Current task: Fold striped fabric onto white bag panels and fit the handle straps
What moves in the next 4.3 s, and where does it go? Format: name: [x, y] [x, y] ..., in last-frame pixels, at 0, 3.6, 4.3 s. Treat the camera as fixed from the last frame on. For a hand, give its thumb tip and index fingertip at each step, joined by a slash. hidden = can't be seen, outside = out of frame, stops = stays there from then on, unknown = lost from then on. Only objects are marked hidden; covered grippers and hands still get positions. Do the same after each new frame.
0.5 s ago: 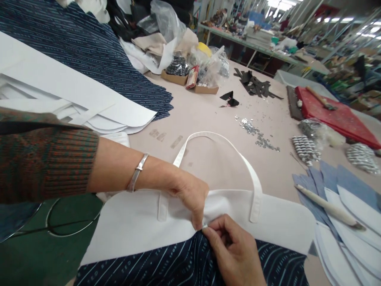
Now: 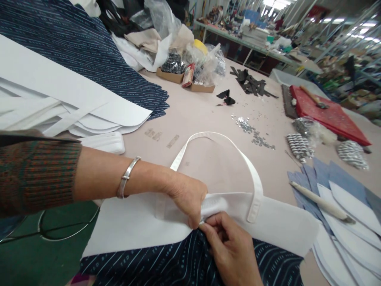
white bag panel with striped fabric and handle: [185, 237] [164, 170] [170, 175]
small metal washer: hidden [256, 141] [212, 176]
left hand: [197, 229]/[196, 219] [198, 190]/[212, 184] [199, 191]/[212, 183]
right hand: [204, 223]/[205, 233] [259, 139]/[254, 142] [215, 176]/[212, 180]

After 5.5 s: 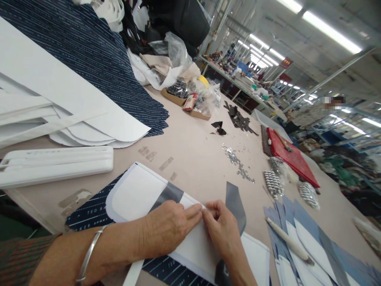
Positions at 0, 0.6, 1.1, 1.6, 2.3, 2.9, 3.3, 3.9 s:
white bag panel with striped fabric and handle: [162, 203] [164, 204] [166, 206] [163, 209] [163, 210] [162, 206] [164, 211] [163, 210]
cream-handled hand tool: [290, 241] [290, 241] [283, 231] [225, 217] [228, 215] [228, 218] [219, 211] [197, 190]
right hand: [205, 209]/[205, 212] [272, 221]/[269, 220] [328, 239]/[310, 233] [258, 205]/[249, 218] [256, 200]/[247, 212] [255, 202]/[245, 214] [207, 192]/[203, 210] [177, 174]/[180, 192]

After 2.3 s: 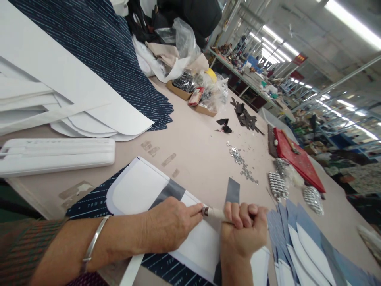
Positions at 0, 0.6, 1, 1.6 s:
cream-handled hand tool: [229, 215] [229, 218] [221, 211] [199, 188]
left hand: [189, 225]/[204, 217] [189, 227]/[203, 217] [190, 226]/[198, 219] [186, 225]/[192, 223]
right hand: [261, 205]/[252, 216] [261, 207]/[250, 219] [211, 193]/[206, 212] [181, 172]/[183, 191]

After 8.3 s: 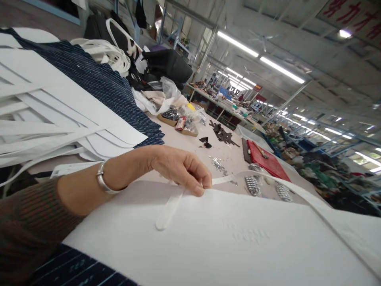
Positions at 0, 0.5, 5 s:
white bag panel with striped fabric and handle: [190, 246] [155, 252] hidden
left hand: [201, 195]/[201, 199] [180, 208]/[181, 214] unknown

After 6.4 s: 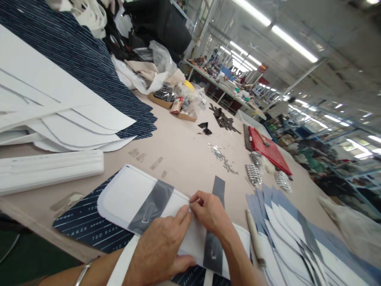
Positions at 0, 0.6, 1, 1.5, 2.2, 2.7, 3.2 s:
cream-handled hand tool: [255, 237] [254, 227] [260, 220] [217, 201] [203, 202] [212, 205] [208, 204]
left hand: [186, 258]/[190, 215] [182, 247]/[189, 209] [185, 246]/[189, 209] [186, 244]/[190, 214] [185, 238]/[190, 207] stops
right hand: [191, 204]/[187, 205] [252, 224]/[252, 217] [275, 213]/[273, 210] [203, 195]/[203, 204] [194, 198]/[195, 206] [233, 190]/[229, 195] [227, 192]/[225, 194]

